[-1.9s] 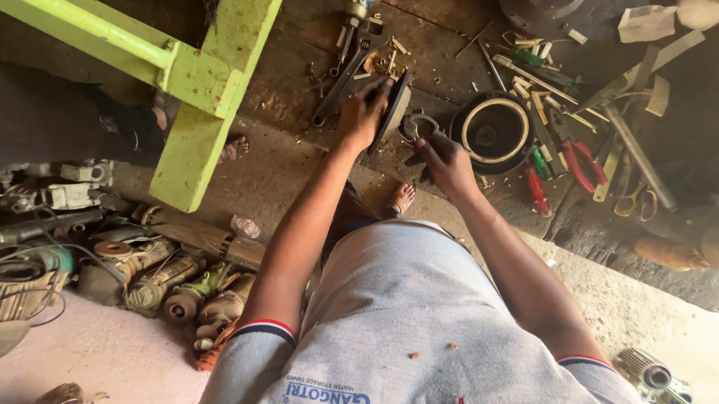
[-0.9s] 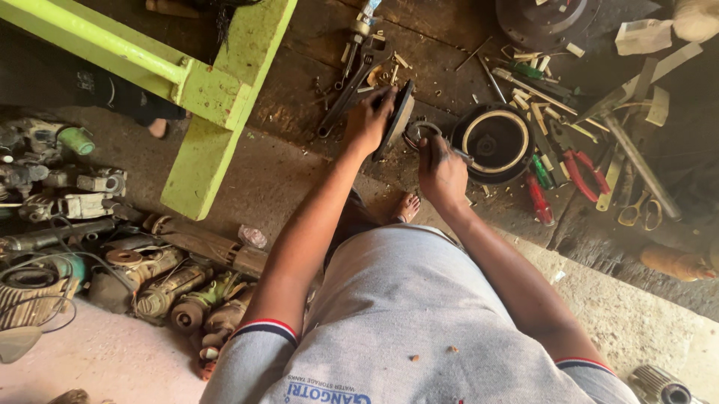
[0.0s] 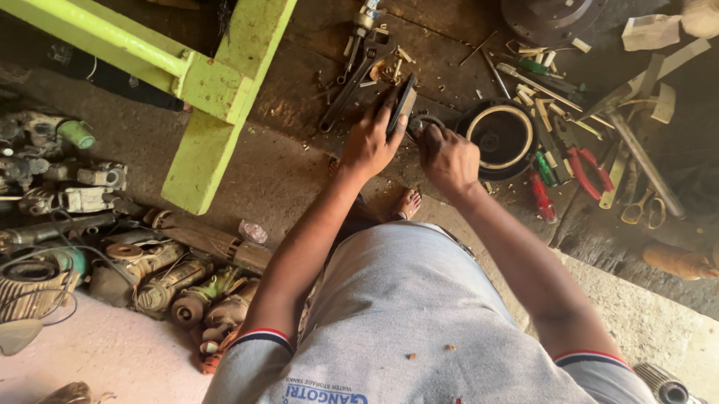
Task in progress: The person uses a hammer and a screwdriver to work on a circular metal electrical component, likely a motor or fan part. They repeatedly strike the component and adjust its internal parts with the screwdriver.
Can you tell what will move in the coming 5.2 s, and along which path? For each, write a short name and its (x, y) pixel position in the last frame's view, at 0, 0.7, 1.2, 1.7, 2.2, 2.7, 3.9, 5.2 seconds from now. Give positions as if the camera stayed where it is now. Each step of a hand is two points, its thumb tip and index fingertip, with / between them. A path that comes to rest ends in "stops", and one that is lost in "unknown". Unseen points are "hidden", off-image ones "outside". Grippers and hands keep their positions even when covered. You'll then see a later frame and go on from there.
round metal flange cover: (401, 107) (417, 119) (418, 127) (418, 125) (414, 119) (413, 127) (415, 139) (409, 133)
metal shaft with ring yoke: (426, 128) (431, 160) (425, 159) (423, 155) (427, 156) (422, 157) (435, 170) (426, 162)
small steel spanner: (418, 135) (450, 127) (416, 169) (418, 163) (432, 140) (428, 143) (479, 103) (452, 92)
left hand: (403, 116)/(393, 85) (415, 132)/(419, 99) (410, 145)/(416, 113) (410, 143)/(414, 111) (410, 141)/(410, 105) (408, 123)/(411, 98) (408, 134)/(420, 110) (406, 115)/(422, 104)
right hand: (420, 132)/(426, 132) (457, 120)/(455, 120) (418, 163)/(411, 172) (417, 156)/(412, 152) (437, 145)/(436, 140) (433, 153)/(435, 150) (443, 139)/(463, 109) (444, 162)/(445, 139)

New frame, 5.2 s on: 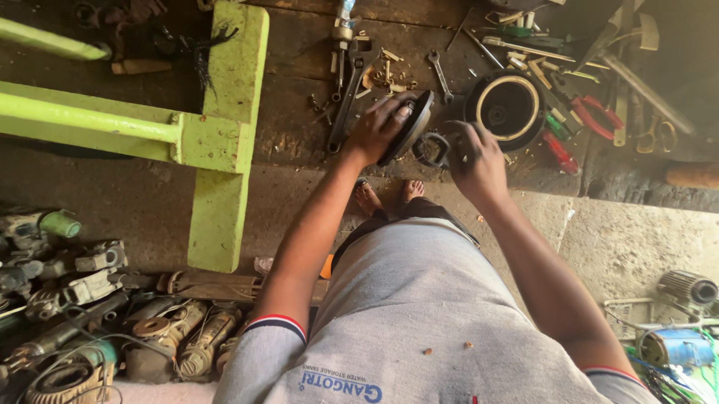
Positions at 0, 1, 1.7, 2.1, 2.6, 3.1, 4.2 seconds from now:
metal shaft with ring yoke: (433, 150) (430, 148) (447, 161) (440, 156) (424, 140) stops
small steel spanner: (439, 76) (439, 76) (476, 48) (421, 171) (415, 155) stops
left hand: (402, 111)/(410, 95) (401, 107)/(409, 92) (420, 127)/(419, 101) (413, 120)/(412, 96) (404, 103)/(398, 89) (405, 104)/(400, 88) (411, 106)/(407, 88)
right hand: (452, 146)/(448, 123) (430, 135)/(427, 126) (461, 75)/(463, 63) (425, 187)/(424, 176) (415, 151)/(409, 154) (414, 145)/(407, 149) (421, 149)/(416, 154)

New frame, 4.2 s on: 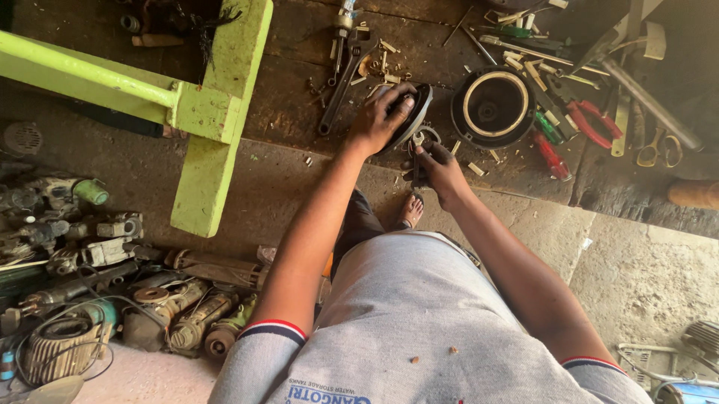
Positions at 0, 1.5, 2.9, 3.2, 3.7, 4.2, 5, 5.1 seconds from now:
small steel spanner: (417, 154) (422, 152) (425, 152) (412, 160) (421, 151) (435, 137) (461, 104) (452, 87)
right hand: (420, 148)/(415, 153) (425, 149)/(419, 152) (429, 150)/(423, 153) (418, 147)/(412, 151) (422, 151)/(418, 153) (436, 145)/(435, 147) (464, 103)/(472, 99) (454, 88)/(456, 85)

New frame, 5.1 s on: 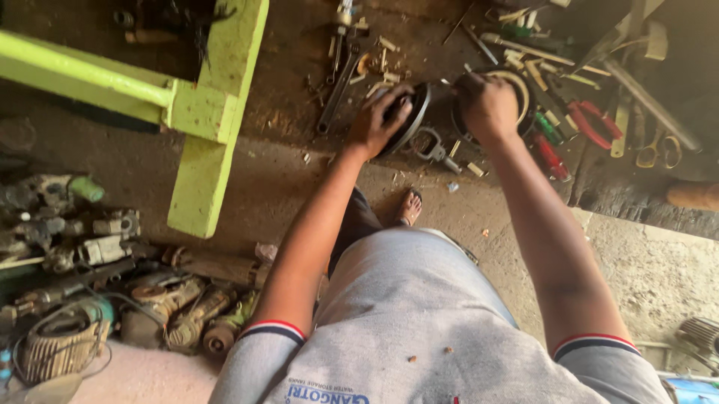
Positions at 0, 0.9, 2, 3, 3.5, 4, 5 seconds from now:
round metal flange cover: (408, 119) (389, 112) (383, 111) (387, 110) (387, 112) (389, 116) (410, 132)
metal shaft with ring yoke: (433, 149) (420, 141) (424, 142) (425, 141) (424, 143) (425, 152) (426, 169)
small steel spanner: (452, 85) (450, 49) (450, 49) (450, 49) (450, 49) (450, 49) (465, 63)
left hand: (408, 107)/(410, 88) (387, 91)/(395, 90) (375, 88)/(387, 83) (380, 89)/(387, 81) (383, 90)/(392, 93) (387, 96)/(398, 89) (418, 130)/(423, 115)
right hand: (454, 86)/(456, 83) (429, 166)/(435, 155) (464, 158)/(442, 166) (468, 154)/(444, 170) (448, 160)/(452, 159) (459, 124)/(476, 126) (465, 75)/(467, 56)

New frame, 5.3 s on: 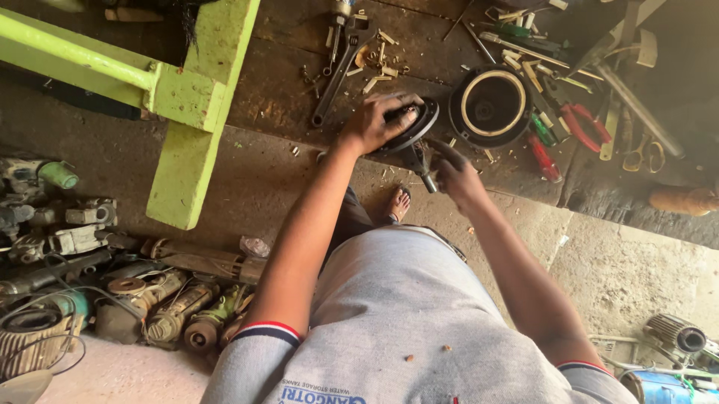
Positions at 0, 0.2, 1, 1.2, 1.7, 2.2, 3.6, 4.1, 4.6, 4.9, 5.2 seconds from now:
round metal flange cover: (409, 125) (408, 123) (410, 125) (410, 125) (410, 126) (409, 124) (384, 107) (383, 106) (394, 111) (387, 103) (381, 112)
metal shaft with ring yoke: (420, 164) (417, 160) (420, 162) (421, 163) (421, 163) (423, 165) (418, 142) (417, 143) (416, 141) (415, 128) (408, 145)
small steel spanner: (440, 151) (425, 147) (432, 142) (434, 137) (439, 137) (440, 136) (419, 89) stops
left hand: (411, 121)/(419, 99) (413, 118)/(415, 92) (415, 119)/(421, 97) (415, 120)/(421, 101) (415, 119)/(421, 101) (415, 119)/(420, 99) (384, 84)/(393, 85) (381, 83)/(388, 89) (392, 97)/(408, 85) (385, 69)/(391, 86) (375, 84)/(390, 95)
right hand: (437, 161)/(429, 138) (430, 155)/(424, 134) (441, 141)/(431, 130) (445, 140)/(431, 132) (436, 140)/(438, 124) (415, 137)/(422, 125) (450, 157)/(440, 155) (439, 156)/(426, 166) (399, 152)/(405, 139) (416, 137)/(430, 94) (404, 148)/(399, 162)

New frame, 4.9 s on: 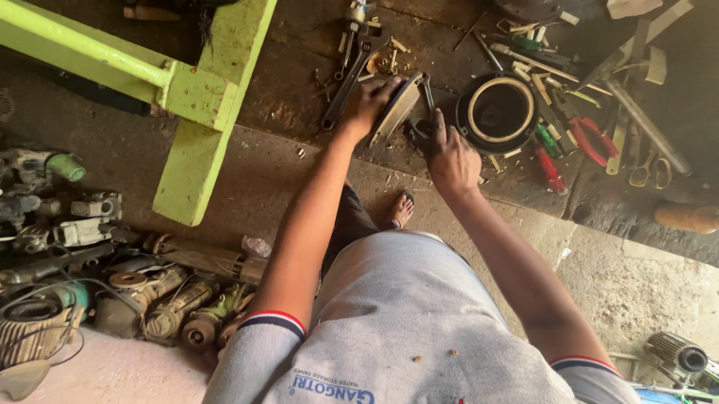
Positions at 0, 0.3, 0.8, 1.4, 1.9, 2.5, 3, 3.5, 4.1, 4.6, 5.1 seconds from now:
round metal flange cover: (395, 109) (389, 117) (393, 117) (388, 118) (391, 118) (391, 116) (383, 117) stops
metal shaft with ring yoke: (422, 135) (415, 151) (417, 146) (413, 150) (417, 154) (423, 153) (415, 154) (418, 150) (421, 147) stops
left hand: (395, 75)/(400, 92) (385, 90)/(398, 101) (392, 90)/(402, 93) (385, 92)/(399, 97) (392, 93)/(399, 100) (391, 87)/(400, 103) (376, 89)/(392, 102) (377, 81)/(390, 94) (393, 102)/(390, 73) (392, 101)/(390, 74) (369, 80)/(387, 86)
right hand: (422, 144)/(438, 102) (410, 154)/(405, 168) (413, 157)/(420, 136) (412, 157)/(420, 158) (414, 161)/(414, 169) (444, 159)/(430, 176) (433, 161)/(423, 177) (437, 163)/(430, 178) (454, 161)/(434, 176) (457, 162)/(441, 171) (464, 153)/(444, 167)

